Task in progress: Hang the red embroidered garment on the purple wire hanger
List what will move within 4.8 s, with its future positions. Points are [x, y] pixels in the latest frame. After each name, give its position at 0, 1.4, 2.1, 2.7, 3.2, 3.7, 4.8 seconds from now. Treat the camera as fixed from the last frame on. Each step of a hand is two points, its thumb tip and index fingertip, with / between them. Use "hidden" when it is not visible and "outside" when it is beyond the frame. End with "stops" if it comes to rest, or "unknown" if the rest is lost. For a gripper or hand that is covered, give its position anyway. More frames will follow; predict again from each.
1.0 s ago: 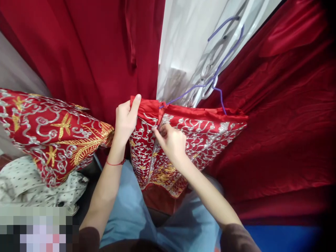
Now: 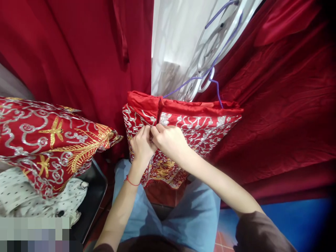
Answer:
red embroidered skirt with waist ties: [178, 139] [175, 142] [178, 133] [183, 135] stops
left hand: [153, 134]/[151, 134] [159, 132]/[155, 142] [151, 140]/[157, 142] [155, 139]/[160, 140] [155, 144]/[155, 148] [147, 153]/[150, 153] unknown
right hand: [156, 131]/[156, 135] [145, 90]/[150, 98] [165, 161]/[160, 158] [169, 162]/[167, 151] [162, 159]/[157, 156] [149, 172]/[143, 172] [149, 149]/[146, 150]

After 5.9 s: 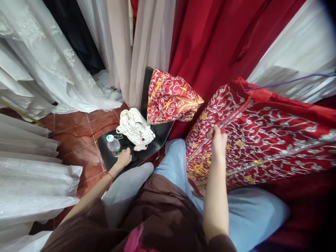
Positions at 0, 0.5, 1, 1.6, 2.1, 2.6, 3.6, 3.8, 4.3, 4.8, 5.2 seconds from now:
red embroidered skirt with waist ties: [252, 137] [251, 138] [252, 137] [249, 138] [256, 136] [263, 144] [258, 141] stops
left hand: [130, 155]/[130, 153] [135, 158]/[128, 160] [135, 158]/[127, 161] [135, 159]/[128, 162] [168, 151]/[163, 151] unknown
right hand: [215, 123]/[212, 133] [213, 123]/[210, 135] [212, 124]/[209, 136] [210, 124]/[208, 136] [215, 125]/[216, 133] [238, 139]/[236, 140] [230, 135]/[226, 140] [226, 128]/[228, 132] [226, 128]/[217, 137] [217, 129]/[215, 134] [214, 135]/[217, 134]

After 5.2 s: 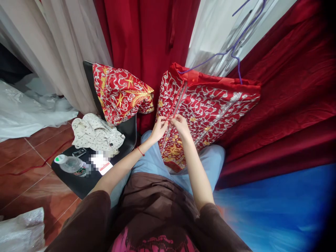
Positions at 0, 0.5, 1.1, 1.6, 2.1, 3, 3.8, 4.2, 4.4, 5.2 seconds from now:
red embroidered skirt with waist ties: [200, 113] [200, 114] [200, 115] [199, 117] [197, 120] [197, 124] [199, 122] [201, 124] [198, 120] [196, 121]
left hand: [168, 121]/[166, 120] [169, 120]/[166, 121] [176, 117]/[176, 116] [169, 105]/[171, 105] [142, 68]/[140, 68] [187, 78]/[188, 84] [182, 65]/[181, 69] [194, 90]/[194, 89] [187, 93]/[190, 93] [167, 82]/[169, 78]
right hand: [169, 119]/[171, 117] [172, 119]/[171, 115] [175, 114]/[177, 116] [184, 113]/[182, 114] [242, 100]/[241, 98] [192, 80]/[189, 84] [195, 80]/[189, 84] [194, 82]/[189, 83] [188, 86]/[185, 86] [197, 88]/[197, 82]

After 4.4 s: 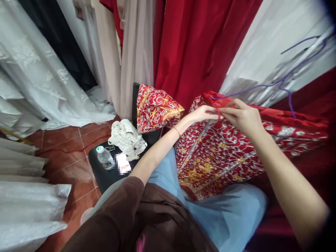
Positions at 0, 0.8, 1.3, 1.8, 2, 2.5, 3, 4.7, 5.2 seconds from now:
red embroidered skirt with waist ties: [228, 147] [226, 147] [226, 145] [226, 147] [224, 146] [231, 144] [227, 146] [248, 157] [246, 157]
red and gold embroidered jacket: [156, 109] [156, 109] [156, 109] [156, 109] [156, 109] [156, 109] [156, 109] [207, 144] [191, 129]
left hand: [219, 117]/[223, 118] [199, 104]/[202, 101] [204, 98]/[205, 99] [204, 103]/[211, 92] [206, 99]/[209, 94] [213, 87]/[212, 87] [193, 109]/[194, 88] unknown
right hand: [221, 111]/[217, 110] [232, 114]/[232, 108] [245, 111]/[245, 106] [276, 120]/[290, 112] [296, 133]/[305, 126] outside [304, 128]/[319, 123] [239, 115]/[242, 111] [218, 103]/[218, 97]

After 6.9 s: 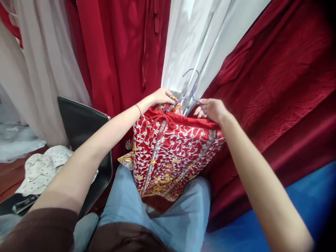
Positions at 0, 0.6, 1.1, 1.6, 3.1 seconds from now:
red and gold embroidered jacket: [171, 109] [179, 114] [178, 112] [170, 111] [157, 140]
left hand: [175, 104]/[175, 103] [182, 109]/[180, 110] [175, 116]/[172, 114] [154, 104]/[155, 103] [186, 101]/[187, 100]
right hand: [197, 100]/[195, 106] [188, 107]/[189, 114] [180, 117]/[185, 120] [179, 115]/[180, 120] unknown

